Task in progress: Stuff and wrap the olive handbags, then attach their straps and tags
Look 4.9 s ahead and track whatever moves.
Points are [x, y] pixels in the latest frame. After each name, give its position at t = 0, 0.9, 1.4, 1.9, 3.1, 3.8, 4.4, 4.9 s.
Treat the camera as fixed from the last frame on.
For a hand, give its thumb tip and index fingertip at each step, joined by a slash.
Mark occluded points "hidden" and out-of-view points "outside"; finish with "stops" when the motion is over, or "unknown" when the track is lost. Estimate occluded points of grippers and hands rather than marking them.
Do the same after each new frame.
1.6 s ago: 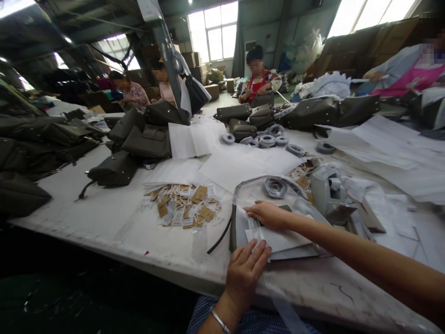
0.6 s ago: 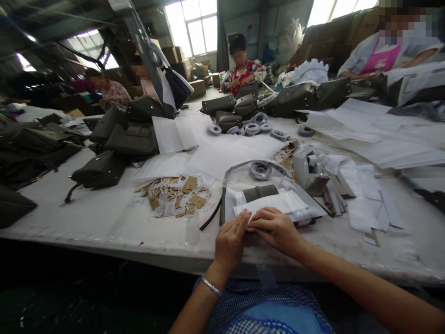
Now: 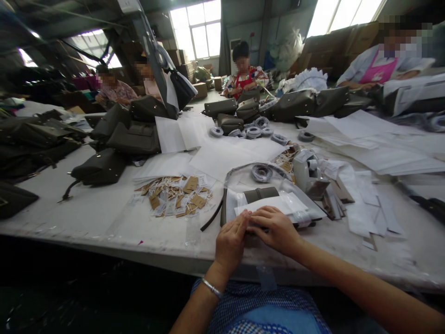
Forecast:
strip of clear tape: [266, 277] [266, 277] [266, 277] [271, 277] [249, 219] hidden hidden hidden
left hand: [243, 230]/[249, 212] [246, 232]/[253, 219] [245, 234]/[253, 219] [249, 232]/[254, 221] [246, 230]/[251, 226] [245, 228]/[250, 218] stops
right hand: [250, 226]/[246, 223] [260, 240]/[255, 239] [260, 231]/[258, 226] [282, 265]/[261, 252] [255, 210]/[248, 213] [243, 202]/[245, 203] [320, 165]/[320, 170] [322, 158]/[320, 163]

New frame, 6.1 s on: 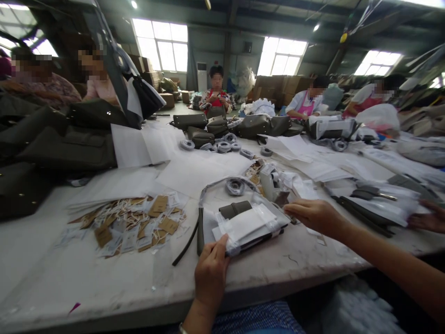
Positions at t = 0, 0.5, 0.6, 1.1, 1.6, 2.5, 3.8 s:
left hand: [220, 254]/[226, 235] [223, 254]/[226, 234] [224, 254]/[227, 234] [224, 252]/[226, 235] [225, 251]/[227, 235] [228, 250]/[231, 240] [224, 254]/[233, 241]
right hand: [290, 212]/[285, 213] [231, 233]/[231, 231] [228, 233]/[228, 231] [236, 237]/[240, 237] [230, 235]/[229, 233] [220, 228]/[220, 220] [209, 209]/[220, 213]

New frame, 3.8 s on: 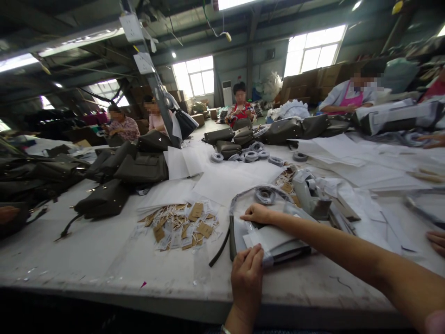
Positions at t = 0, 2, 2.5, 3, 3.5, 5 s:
olive handbag wrapped in white foam: [268, 236] [276, 240] [269, 271] [279, 266] [279, 244] [268, 244]
coiled strap in plastic wrap: [264, 195] [311, 199] [259, 210] [254, 206] [250, 185] [255, 200]
brown and white paper strip: hidden hidden hidden hidden [365, 219] [328, 246]
left hand: [256, 263]/[264, 250] [258, 212]/[261, 226] [262, 206]/[254, 204] [271, 211]/[263, 212] [262, 183]/[251, 185] [256, 200]/[254, 195]
right hand: [239, 217]/[250, 222] [316, 198]/[312, 208] [281, 214]/[264, 210] [273, 217]/[264, 219] [370, 218]/[361, 218] [358, 258]/[353, 254]

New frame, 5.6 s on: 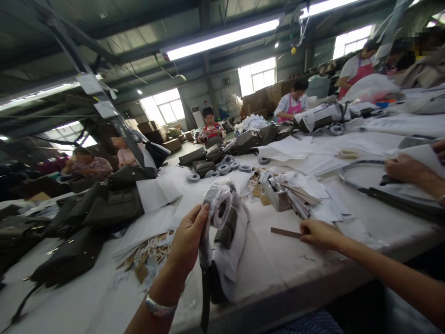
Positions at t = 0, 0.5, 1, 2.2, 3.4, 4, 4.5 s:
olive handbag wrapped in white foam: [225, 249] [226, 251] [227, 252] [225, 256] [239, 248] [231, 244] [228, 241]
brown and white paper strip: [286, 233] [238, 217] [220, 205] [212, 203] [220, 214] [216, 210] [218, 210]
left hand: [209, 207]/[216, 206] [215, 210]/[219, 210] [220, 212]/[222, 207] [222, 215]/[222, 208] [218, 227]/[213, 202] [219, 214]/[209, 204] [218, 214]/[210, 205]
right hand: [303, 238]/[305, 236] [250, 222]/[247, 227] [233, 212]/[229, 220] [230, 215]/[221, 212] [223, 217]/[223, 220] [265, 187]/[264, 187] [280, 179]/[279, 187]

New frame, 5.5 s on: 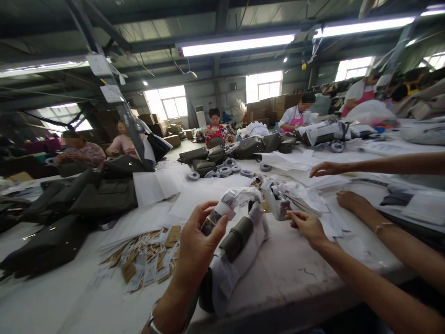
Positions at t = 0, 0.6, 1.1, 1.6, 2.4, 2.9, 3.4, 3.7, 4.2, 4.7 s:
olive handbag wrapped in white foam: [234, 252] [232, 262] [236, 262] [239, 257] [238, 255] [241, 252] stops
brown and white paper strip: [225, 211] [227, 212] [228, 214] [230, 215] [246, 213] stops
brown hang tag with string: hidden hidden hidden hidden hidden [175, 237] [179, 217] [188, 200] [237, 198] [266, 243]
left hand: [227, 216]/[217, 205] [230, 219]/[221, 208] [232, 222]/[223, 211] [233, 224]/[222, 212] [172, 220]/[173, 216] [182, 222]/[179, 220] [177, 196]/[176, 194] [190, 170]/[190, 162] [233, 175]/[228, 179] [259, 189]/[259, 194]
right hand: [284, 211]/[287, 214] [234, 219]/[235, 225] [236, 220]/[227, 215] [236, 218]/[232, 218] [248, 214]/[251, 228] [265, 237]/[261, 230] [267, 223]/[261, 218] [231, 196]/[223, 181] [236, 175]/[229, 170] [250, 224]/[235, 204]

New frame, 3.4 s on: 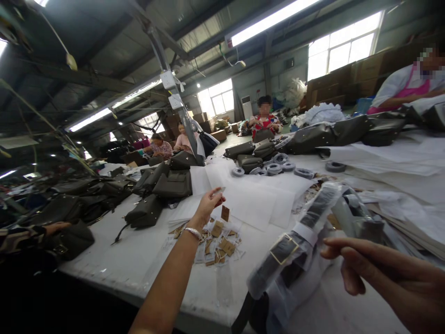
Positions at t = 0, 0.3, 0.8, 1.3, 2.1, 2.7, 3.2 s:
brown hang tag with string: [225, 212] [234, 202] [298, 217] [348, 299] [290, 287] [305, 313] [268, 276]
left hand: [223, 192]/[222, 190] [237, 172]/[237, 162] [293, 187]/[284, 188] [342, 217]/[339, 222] [286, 285]/[287, 270] [240, 254]/[242, 237] [252, 274]/[250, 237]
right hand: [342, 255]/[330, 243] [287, 210]/[276, 187] [299, 187]/[286, 178] [320, 260]/[293, 221] [281, 271]/[272, 271] [307, 320]/[305, 309] [268, 284]/[263, 236]

